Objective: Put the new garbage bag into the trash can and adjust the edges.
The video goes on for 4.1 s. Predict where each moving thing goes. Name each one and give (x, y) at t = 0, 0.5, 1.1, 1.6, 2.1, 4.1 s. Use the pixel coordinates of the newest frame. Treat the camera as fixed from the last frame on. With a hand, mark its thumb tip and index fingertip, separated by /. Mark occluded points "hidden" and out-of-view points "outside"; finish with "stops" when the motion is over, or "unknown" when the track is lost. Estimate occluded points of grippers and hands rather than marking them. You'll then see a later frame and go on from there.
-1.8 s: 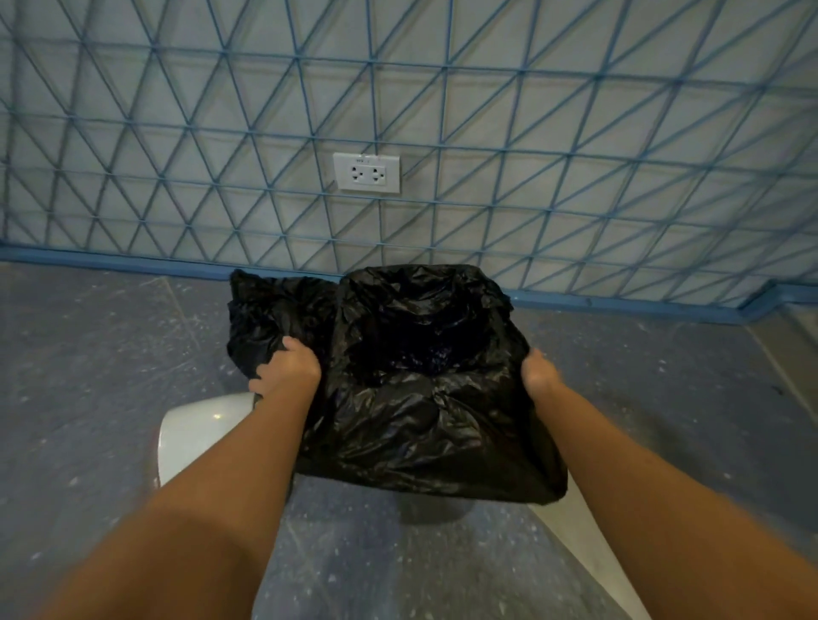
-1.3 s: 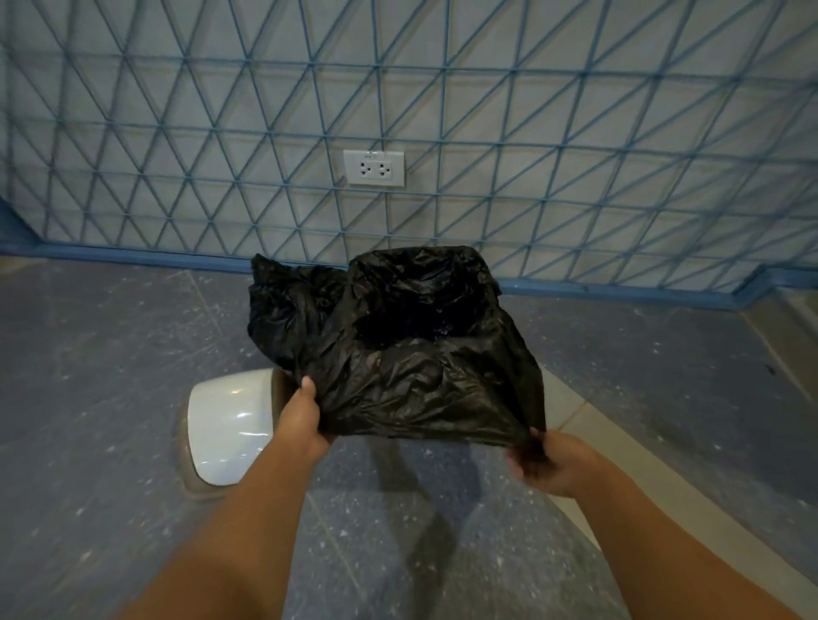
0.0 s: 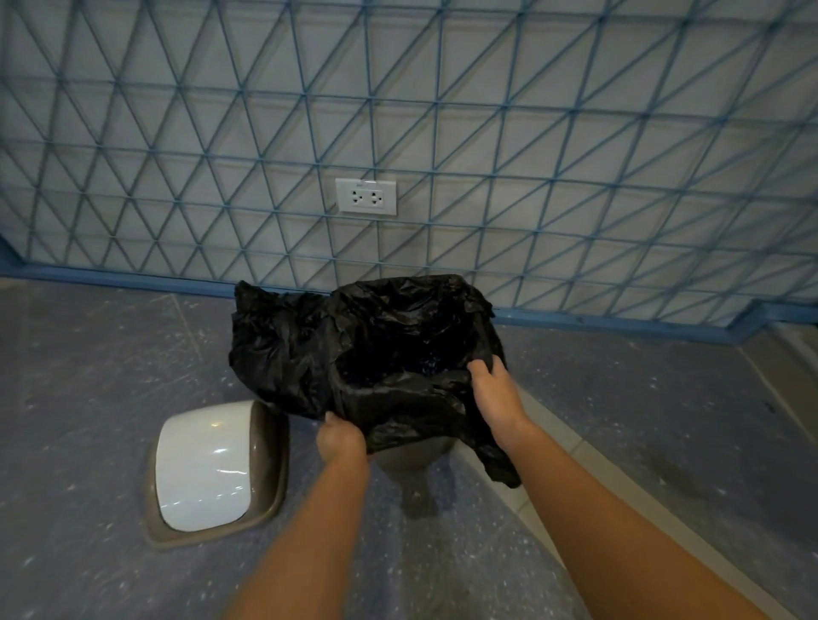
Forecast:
black garbage bag liner: (412, 364) (413, 382) (415, 370) (420, 366) (413, 346) (429, 377)
left hand: (329, 415)/(342, 427) (300, 364)/(257, 347) (320, 363)/(351, 369) (417, 417)/(375, 347) (401, 399)/(349, 356) (378, 279)/(394, 284)
right hand: (472, 358)/(475, 349) (467, 323)/(480, 303) (473, 351)/(476, 326) (411, 411)/(470, 323) (408, 419)/(456, 364) (521, 299)/(496, 304)

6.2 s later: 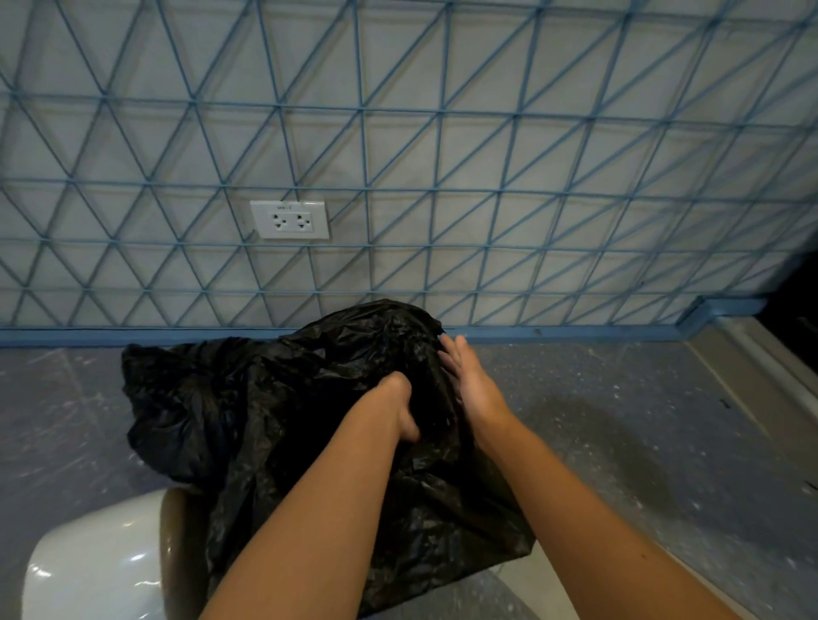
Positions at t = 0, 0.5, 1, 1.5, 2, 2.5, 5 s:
black garbage bag liner: (364, 428) (380, 430) (361, 433) (378, 454) (375, 436) (374, 437) (386, 454)
left hand: (421, 375)/(448, 389) (444, 372)/(450, 400) (405, 363)/(404, 364) (272, 374)/(266, 369) (262, 429)/(306, 423) (245, 531)/(303, 521) (274, 335)/(307, 348)
right hand: (454, 335)/(438, 335) (464, 336)/(440, 342) (462, 354)/(436, 352) (461, 364)/(444, 362) (454, 412)/(430, 418) (481, 502)/(469, 539) (441, 339)/(409, 355)

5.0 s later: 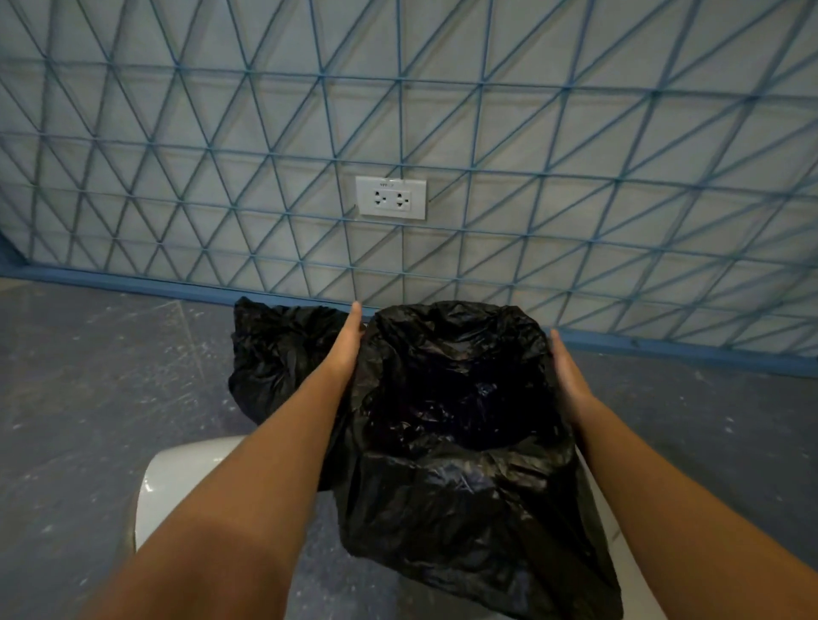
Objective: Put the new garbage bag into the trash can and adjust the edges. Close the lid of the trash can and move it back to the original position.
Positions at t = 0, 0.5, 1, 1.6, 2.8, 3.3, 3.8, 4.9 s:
white and brown swing lid: (179, 483) (179, 483) (179, 483) (179, 483) (192, 519) (144, 501) (118, 373) (455, 367)
left hand: (370, 303)/(397, 321) (346, 292)/(393, 304) (338, 324)/(374, 335) (303, 314)/(330, 312) (140, 479)/(123, 480) (71, 452)/(61, 459) outside (384, 287)/(358, 296)
right hand: (540, 329)/(499, 343) (538, 310)/(503, 318) (551, 358)/(527, 370) (541, 317)/(530, 315) (215, 495)/(271, 443) (176, 468)/(248, 425) (166, 287)/(273, 261) (514, 300)/(532, 292)

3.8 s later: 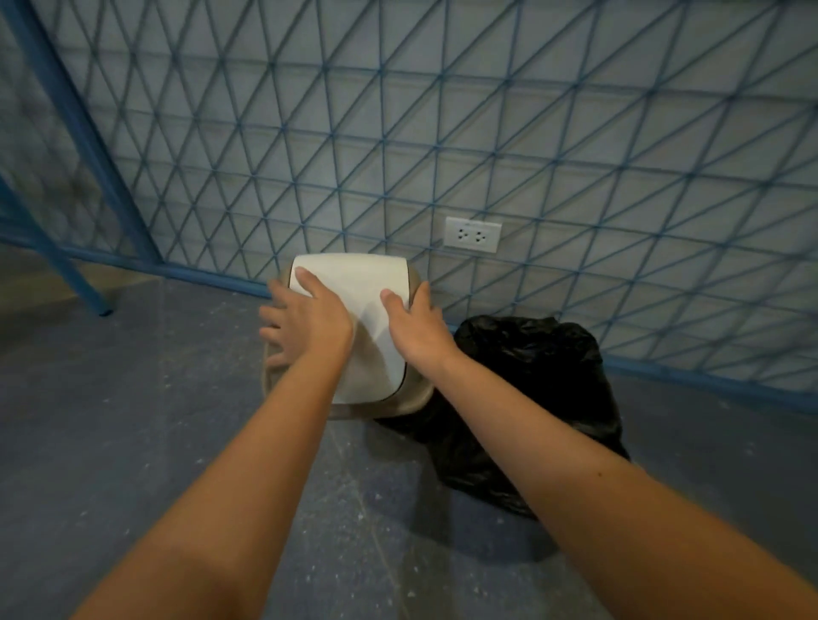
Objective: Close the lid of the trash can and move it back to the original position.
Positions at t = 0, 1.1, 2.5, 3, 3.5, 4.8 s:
black garbage bag liner: (537, 396) (537, 396) (543, 477) (556, 476) (704, 431) outside
white and brown swing lid: (353, 332) (534, 356) (540, 359) (563, 356) (719, 254) outside
left hand: (295, 273)/(268, 282) (494, 299)/(466, 304) (483, 335)/(468, 320) (504, 332)/(487, 315) (642, 222)/(612, 209) outside
right hand: (386, 286)/(428, 276) (580, 314)/(588, 312) (617, 351)/(603, 343) (648, 351)/(623, 347) outside outside

